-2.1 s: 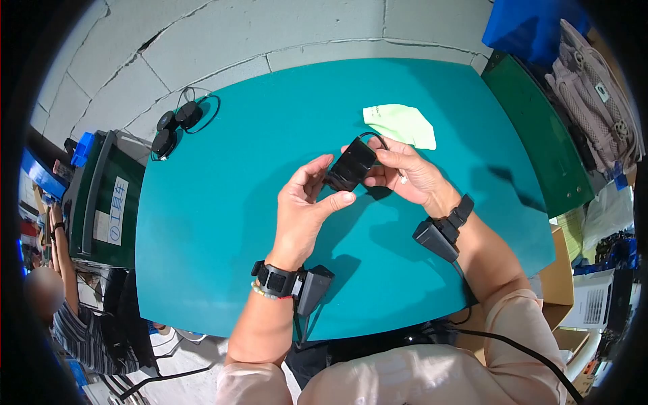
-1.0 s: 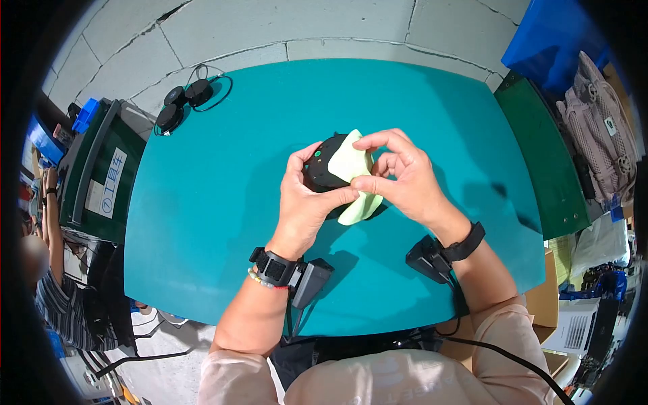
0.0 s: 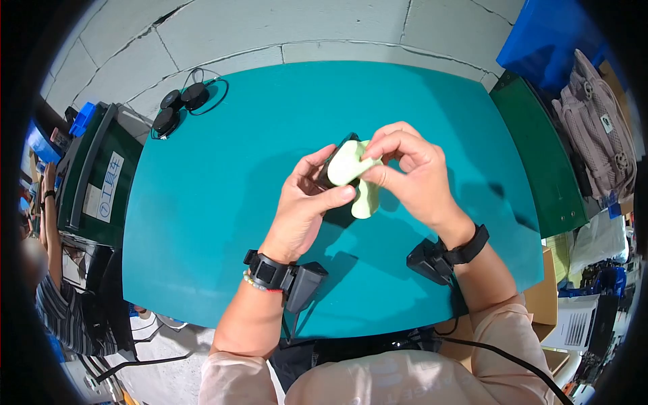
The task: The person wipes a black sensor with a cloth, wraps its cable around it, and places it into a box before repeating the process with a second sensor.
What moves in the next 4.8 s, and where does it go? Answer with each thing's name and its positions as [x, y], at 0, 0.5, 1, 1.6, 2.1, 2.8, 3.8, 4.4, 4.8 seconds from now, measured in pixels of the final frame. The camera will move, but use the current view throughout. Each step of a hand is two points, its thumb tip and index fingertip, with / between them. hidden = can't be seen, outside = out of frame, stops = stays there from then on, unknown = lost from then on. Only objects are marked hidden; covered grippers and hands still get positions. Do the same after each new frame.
round black sensor with short cable: [333, 165] [328, 160] [340, 155] [338, 166] [322, 159] [346, 169] [349, 174] [340, 168] [353, 177]
light green cloth: [355, 172] [354, 157] [348, 165] [373, 165] [403, 143] [407, 130] stops
left hand: [352, 191]/[335, 149] [329, 174]/[339, 152] [364, 202]/[352, 160] [352, 194]/[352, 158] [290, 151]/[328, 153] [313, 151]/[350, 161] [320, 152]/[355, 172] [321, 164]/[342, 159] [319, 154]/[351, 170]
right hand: [365, 163]/[369, 153] [364, 159]/[359, 139] [355, 179]/[345, 167] [374, 150]/[372, 148] [404, 145]/[410, 122] [370, 160]/[352, 144] [377, 145]/[360, 173] [389, 143]/[379, 148] [370, 156]/[366, 143]

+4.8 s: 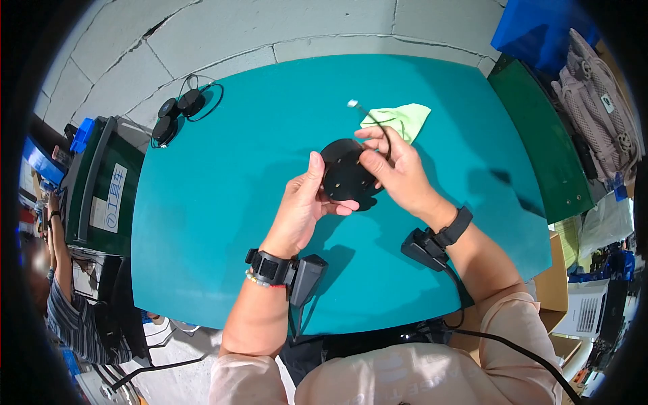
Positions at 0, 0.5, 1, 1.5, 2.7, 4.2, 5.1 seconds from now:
round black sensor with short cable: [348, 172] [352, 161] [323, 152] [342, 158] [341, 167] [352, 160] [333, 166]
light green cloth: [401, 120] [401, 120] [412, 116] [430, 113] stops
left hand: [312, 151]/[346, 165] [319, 157]/[358, 164] [315, 159]/[325, 142] [350, 187]/[320, 145] [330, 177]/[332, 146] [350, 189]/[337, 153] [303, 160]/[325, 166]
right hand: [363, 150]/[360, 137] [396, 121]/[354, 132] [402, 142]/[410, 131] [353, 166]/[345, 140] [354, 179]/[347, 147] [396, 126]/[345, 166] [375, 147]/[371, 141]

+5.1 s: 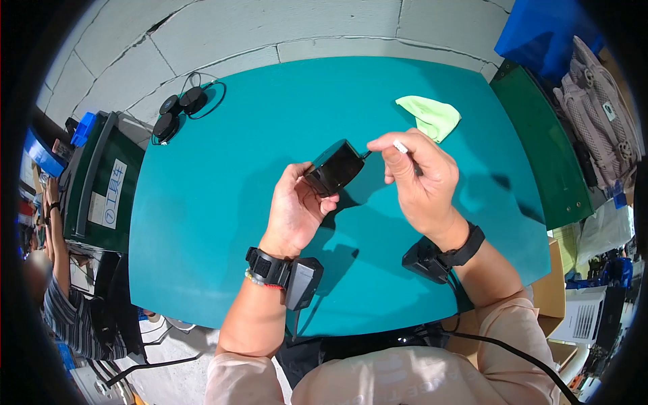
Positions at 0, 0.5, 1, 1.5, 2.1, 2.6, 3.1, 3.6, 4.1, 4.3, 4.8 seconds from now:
round black sensor with short cable: [335, 168] [339, 149] [355, 161] [575, 243] [522, 280] [512, 269] [517, 271] hidden hidden hidden hidden
round black sensor with long cable: [166, 127] [166, 127] [166, 127] [166, 127] [166, 127] [166, 127] [166, 127] [166, 127] [166, 127] [165, 127] [178, 133]
left hand: [305, 161]/[327, 167] [316, 160]/[325, 161] [324, 164]/[333, 165] [315, 164]/[324, 161] [312, 162]/[324, 172] [295, 162]/[307, 167] [300, 167]/[309, 160] [320, 164]/[325, 170] [157, 148]/[141, 144] [176, 140]/[150, 138] [184, 138]/[171, 134]
right hand: [378, 150]/[375, 143] [365, 151]/[385, 108] [366, 163]/[364, 143] [575, 257]/[584, 242] [526, 282]/[528, 286] [515, 271]/[517, 275] [523, 270]/[524, 265] [613, 197]/[614, 183] [295, 210]/[299, 159] stops

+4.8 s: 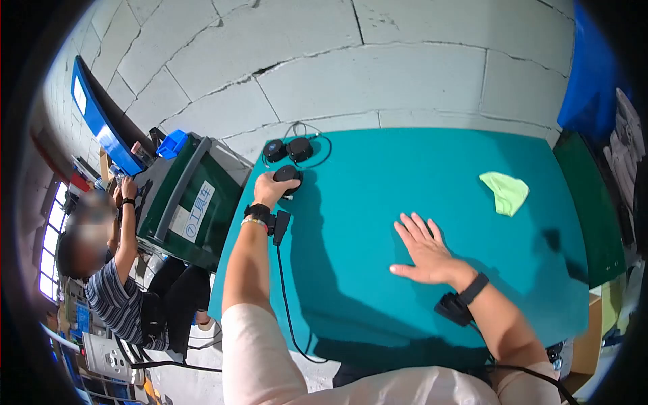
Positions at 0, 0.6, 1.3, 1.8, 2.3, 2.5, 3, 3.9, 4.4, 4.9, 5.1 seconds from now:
round black sensor with long cable: [288, 179] [416, 221] [430, 232] [432, 240] [438, 246] [434, 248] [427, 249] [424, 237] [400, 243] [395, 248] [389, 246]
left hand: [295, 186]/[279, 177] [419, 230]/[417, 217] [417, 241]/[405, 219] [432, 249]/[421, 224] [424, 246]/[421, 225] [424, 242]/[421, 225] [432, 257]/[418, 218] [422, 242]/[418, 226] [375, 226]/[404, 218] [373, 224]/[415, 223] [366, 225]/[406, 220]
right hand: [394, 269]/[401, 224] [453, 235]/[439, 212] [457, 226]/[440, 223] [452, 236]/[436, 230] [459, 233]/[437, 236] [449, 242]/[434, 237] [441, 252]/[437, 240] [437, 253]/[436, 226] [488, 192]/[470, 191] [464, 210]/[453, 216] [458, 224]/[448, 217]

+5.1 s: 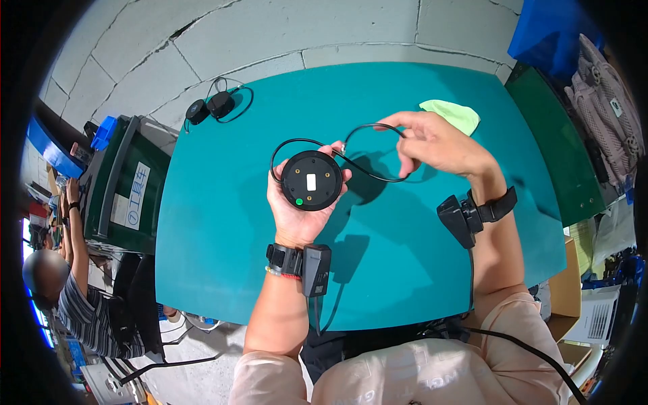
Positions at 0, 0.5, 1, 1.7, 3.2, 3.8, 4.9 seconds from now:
round black sensor with long cable: [311, 181] [315, 181] [317, 182] [317, 182] [327, 184] [346, 183] [345, 175]
left hand: [279, 159]/[327, 148] [285, 163]/[330, 153] [290, 165]/[329, 154] [290, 164]/[328, 154] [294, 152]/[351, 151] [302, 152]/[363, 156] [321, 153]/[355, 154]
right hand: [392, 143]/[381, 140] [446, 76]/[430, 71] [445, 87]/[432, 79] [439, 84]/[427, 93] [381, 143]/[377, 133] [352, 187]/[350, 168] [358, 163]/[356, 157]

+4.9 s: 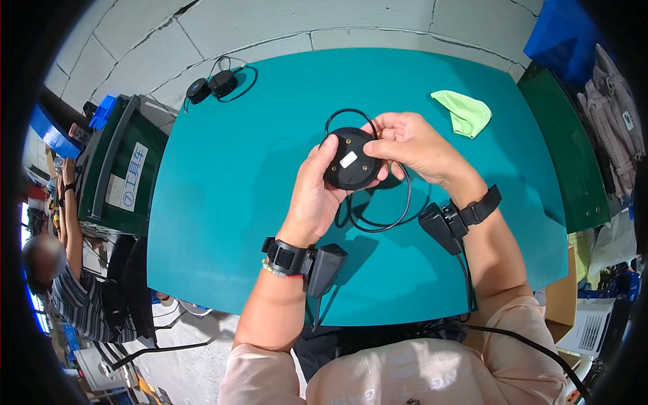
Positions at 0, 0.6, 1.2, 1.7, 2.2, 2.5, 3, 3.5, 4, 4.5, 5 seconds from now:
left hand: [327, 133]/[364, 137] [334, 141]/[351, 133] [329, 140]/[354, 146] [338, 152]/[355, 137] [357, 154]/[353, 128] [360, 156]/[341, 123] [336, 152]/[343, 126] [329, 145]/[344, 127] [343, 153]/[346, 126] [357, 156]/[339, 123] [351, 149]/[346, 131]
right hand: [366, 148]/[364, 141] [367, 157]/[369, 142] [363, 167]/[371, 145] [371, 154]/[375, 140] [372, 145]/[370, 133] [371, 147]/[369, 134] [371, 150]/[370, 137] [371, 151]/[369, 137] stops

